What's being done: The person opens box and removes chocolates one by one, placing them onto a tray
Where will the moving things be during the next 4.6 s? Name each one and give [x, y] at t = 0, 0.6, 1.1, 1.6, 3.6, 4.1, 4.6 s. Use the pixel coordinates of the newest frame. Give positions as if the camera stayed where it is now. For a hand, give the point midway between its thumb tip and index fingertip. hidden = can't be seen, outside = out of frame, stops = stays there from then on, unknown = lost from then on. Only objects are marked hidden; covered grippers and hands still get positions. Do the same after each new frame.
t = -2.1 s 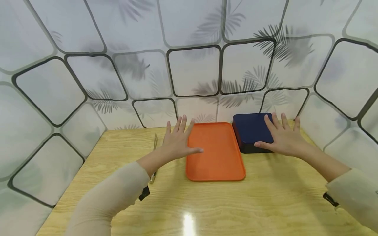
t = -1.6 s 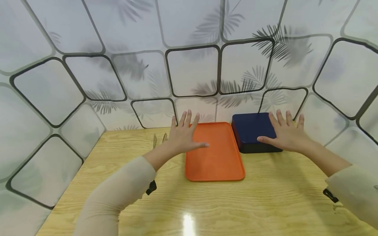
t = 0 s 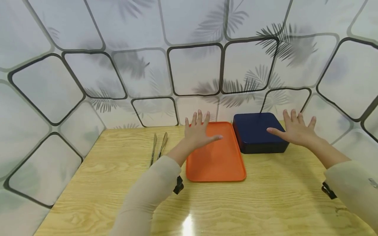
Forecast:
left hand: [215, 124] [226, 126] [229, 128] [236, 137] [241, 139] [244, 136] [245, 139]
right hand: [277, 119] [281, 119] [281, 120] [284, 126] [279, 137] unknown

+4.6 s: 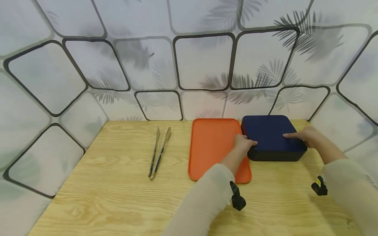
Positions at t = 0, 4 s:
navy blue box lid: [272, 133] [305, 194]
dark square tin box: [275, 156] [275, 138]
left hand: [253, 139] [277, 208]

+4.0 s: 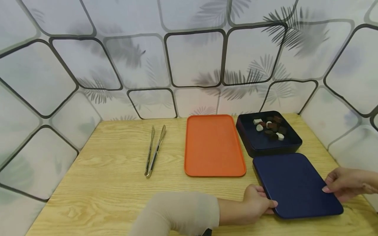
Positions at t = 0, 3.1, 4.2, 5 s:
navy blue box lid: [297, 185] [279, 175] stops
left hand: [271, 199] [249, 173] [213, 146] [181, 135]

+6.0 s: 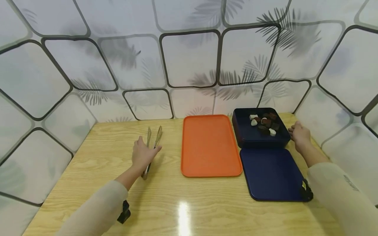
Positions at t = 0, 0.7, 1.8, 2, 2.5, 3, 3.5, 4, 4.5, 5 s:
metal tongs: [152, 147] [151, 150] [153, 149] [155, 148] [153, 147] [157, 145] [166, 139] [176, 134] [192, 131] [214, 128]
left hand: [151, 140] [152, 154] [150, 154] [150, 155] [147, 154] [152, 150] [161, 147] [170, 143] [184, 138] [208, 134]
right hand: [294, 124] [285, 124] [279, 131] stops

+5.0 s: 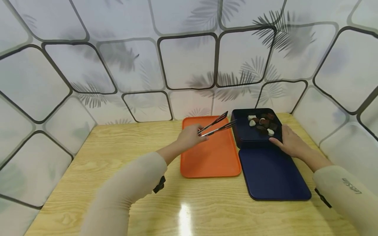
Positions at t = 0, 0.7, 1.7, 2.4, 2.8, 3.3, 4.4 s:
metal tongs: [211, 129] [240, 128] [251, 130] [252, 131] [252, 131] [245, 126] [208, 125]
dark chocolate piece: [264, 132] [264, 132] [264, 132] [264, 130] [264, 130] [262, 124] [226, 119]
left hand: [207, 135] [230, 136] [243, 139] [245, 138] [241, 138] [236, 135] [202, 133]

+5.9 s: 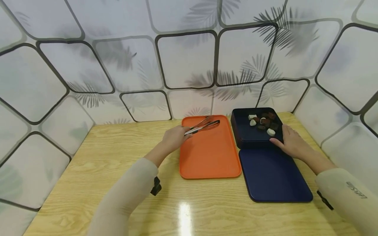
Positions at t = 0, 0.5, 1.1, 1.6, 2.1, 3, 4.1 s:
metal tongs: [198, 128] [213, 122] [233, 119] [244, 123] [247, 127] [251, 129] [247, 124]
left hand: [191, 134] [208, 127] [224, 128] [236, 128] [238, 133] [244, 131] [238, 128]

